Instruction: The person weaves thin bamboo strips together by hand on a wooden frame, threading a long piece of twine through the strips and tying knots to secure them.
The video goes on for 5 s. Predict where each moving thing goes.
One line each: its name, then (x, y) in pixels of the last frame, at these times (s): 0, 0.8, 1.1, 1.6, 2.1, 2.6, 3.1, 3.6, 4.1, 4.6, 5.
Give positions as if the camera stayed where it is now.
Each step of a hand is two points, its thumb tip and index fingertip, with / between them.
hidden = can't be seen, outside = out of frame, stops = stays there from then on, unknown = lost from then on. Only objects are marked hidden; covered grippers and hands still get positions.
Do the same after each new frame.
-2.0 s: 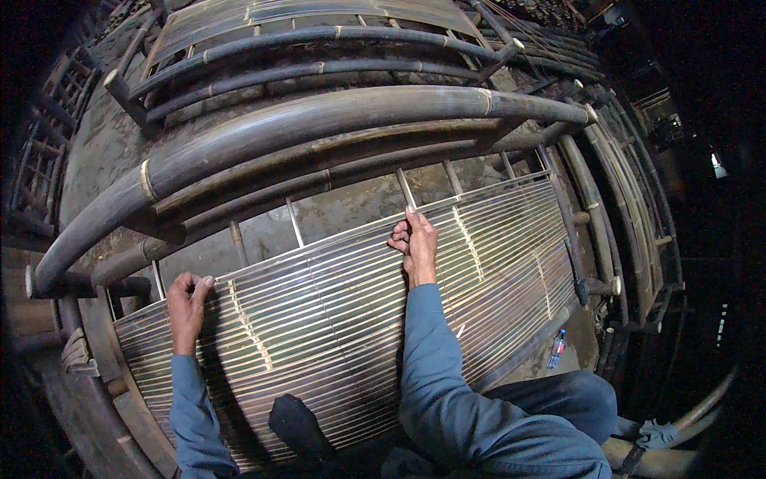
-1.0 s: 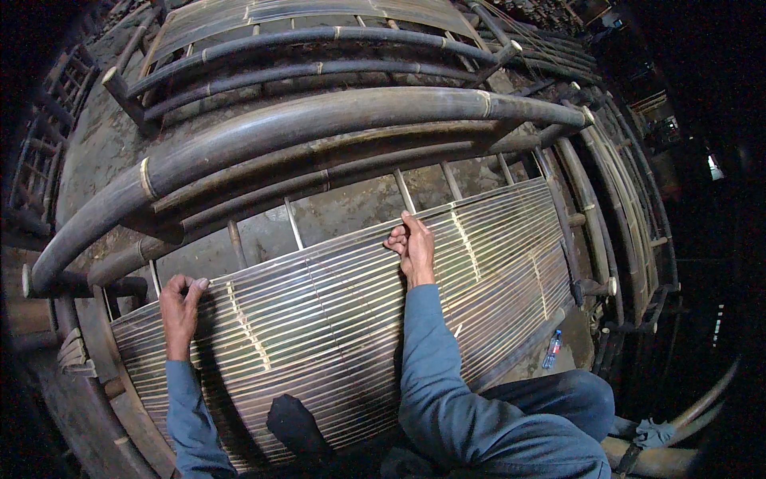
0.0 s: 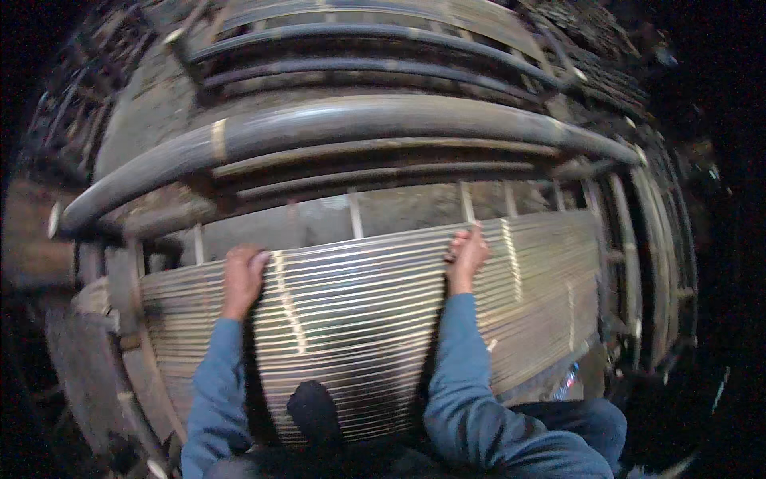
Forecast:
thin reddish twine: hidden (214, 292) (216, 298) (203, 289) (232, 286) (220, 279) (204, 290) stops
left hand: (265, 257)/(261, 250) (209, 292)/(205, 293) (249, 336)/(251, 337) (203, 263)/(202, 266) (211, 256)/(213, 255) (204, 253)/(206, 254) (201, 259)/(203, 256) (215, 303)/(222, 296) (226, 345)/(217, 329) (348, 229)/(349, 228) (351, 235)/(354, 226)
right hand: (479, 223)/(461, 236) (247, 292)/(253, 294) (231, 281)/(230, 291) (318, 206)/(315, 216) (229, 257)/(234, 254) (208, 251)/(212, 255) (222, 345)/(233, 353) (281, 357)/(275, 346) (388, 262)/(393, 259) (460, 218)/(453, 224) (374, 234)/(370, 231)

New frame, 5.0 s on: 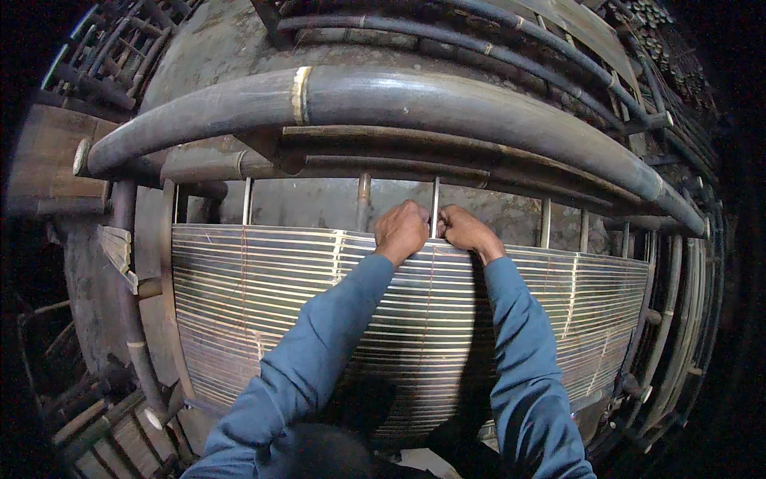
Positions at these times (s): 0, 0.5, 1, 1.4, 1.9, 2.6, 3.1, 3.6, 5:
thin reddish twine: (545, 273) (545, 273) (545, 273) (545, 273) (478, 273) (530, 271) (513, 255) (510, 256) (510, 262)
left hand: (418, 223)/(421, 214) (422, 218)/(419, 216) (421, 215)/(422, 212) (418, 214)/(420, 209) (453, 284)/(460, 270) (345, 301)/(345, 289) (526, 259)/(521, 246) (526, 240)/(517, 236) (518, 230)/(514, 223)
right hand: (441, 227)/(437, 223) (452, 217)/(447, 187) (477, 266)/(482, 251) (531, 280)/(514, 291) (488, 278)/(490, 296) (544, 279)/(549, 279) (566, 285)/(563, 289) (556, 236)/(554, 230) (575, 315)/(569, 318)

